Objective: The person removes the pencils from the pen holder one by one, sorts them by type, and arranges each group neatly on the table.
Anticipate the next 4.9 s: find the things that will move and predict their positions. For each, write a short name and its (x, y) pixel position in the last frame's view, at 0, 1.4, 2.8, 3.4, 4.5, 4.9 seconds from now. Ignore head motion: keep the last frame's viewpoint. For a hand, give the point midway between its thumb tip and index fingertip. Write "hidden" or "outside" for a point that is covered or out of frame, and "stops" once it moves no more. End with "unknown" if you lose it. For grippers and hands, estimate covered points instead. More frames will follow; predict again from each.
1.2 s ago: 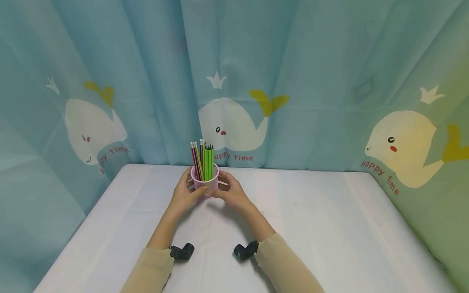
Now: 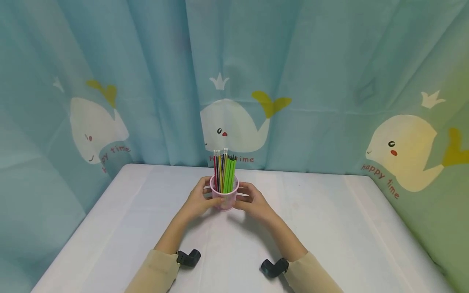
pink pen holder with pencils: (224, 194) (240, 212) (244, 217) stops
green pencil: hidden hidden (255, 197) (258, 192) (268, 185) (277, 182)
left hand: (219, 189) (233, 206) (235, 209) stops
right hand: (234, 193) (252, 207) (254, 196) (260, 189) (271, 179) (280, 176)

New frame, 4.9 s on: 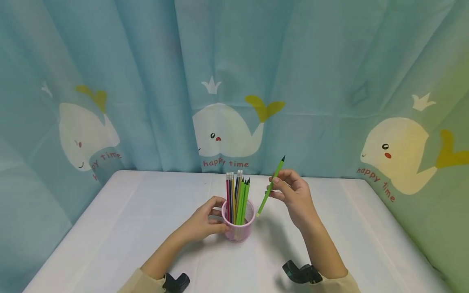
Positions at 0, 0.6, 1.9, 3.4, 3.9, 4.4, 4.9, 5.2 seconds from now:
green pencil: (271, 186) (272, 193) (268, 209) (270, 222) stops
right hand: (274, 180) (273, 183) (267, 196) (266, 209) (266, 209) (262, 198) (251, 195) (248, 197)

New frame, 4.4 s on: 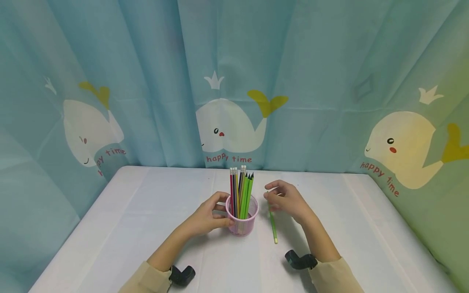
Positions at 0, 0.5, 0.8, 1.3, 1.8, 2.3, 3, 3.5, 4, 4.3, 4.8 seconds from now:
green pencil: hidden hidden hidden (249, 197) (252, 198) (254, 199) (258, 194) (266, 188) (275, 184) (275, 185) (278, 187)
right hand: (265, 193) (255, 190) (251, 192) (251, 192) (254, 195) (255, 195) (261, 189) (271, 180) (280, 176) stops

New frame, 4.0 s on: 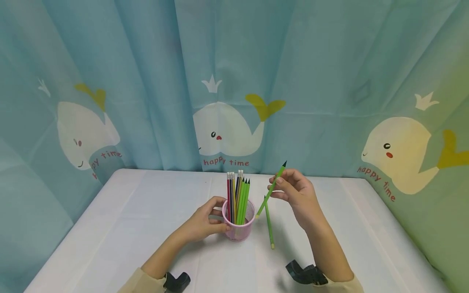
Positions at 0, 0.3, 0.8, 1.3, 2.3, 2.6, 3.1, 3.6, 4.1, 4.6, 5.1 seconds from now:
green pencil: (272, 189) (272, 190) (275, 192) (277, 194) (286, 217) (287, 219) (280, 220) (277, 224) (275, 225) (273, 229) (273, 229)
right hand: (277, 180) (277, 180) (279, 180) (281, 180) (284, 203) (284, 207) (281, 207) (278, 209) (275, 209) stops

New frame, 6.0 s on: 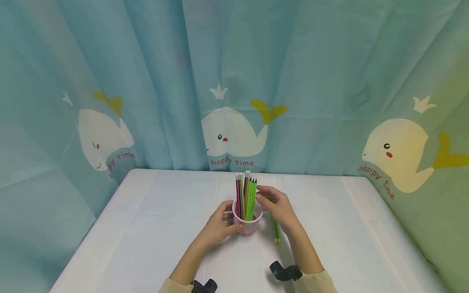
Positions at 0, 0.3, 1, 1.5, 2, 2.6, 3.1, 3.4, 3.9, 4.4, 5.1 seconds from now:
green pencil: hidden (253, 199) (257, 202) (258, 202) (260, 202) (264, 199) (268, 197) (271, 196) (280, 194) (291, 193) (293, 202)
right hand: (256, 193) (253, 195) (258, 197) (260, 198) (260, 197) (266, 192) (272, 190) (276, 188) (287, 184) (296, 183) (293, 189)

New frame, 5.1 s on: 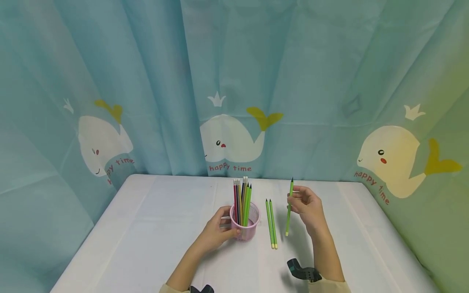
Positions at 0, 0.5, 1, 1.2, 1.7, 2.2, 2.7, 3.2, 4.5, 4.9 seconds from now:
green pencil: (289, 207) (289, 211) (289, 218) (288, 218) (286, 219) (284, 221) (282, 223) (281, 225) (277, 229) (277, 229)
right hand: (290, 194) (288, 197) (287, 202) (286, 202) (284, 203) (283, 205) (281, 207) (279, 209) (276, 207) (261, 203)

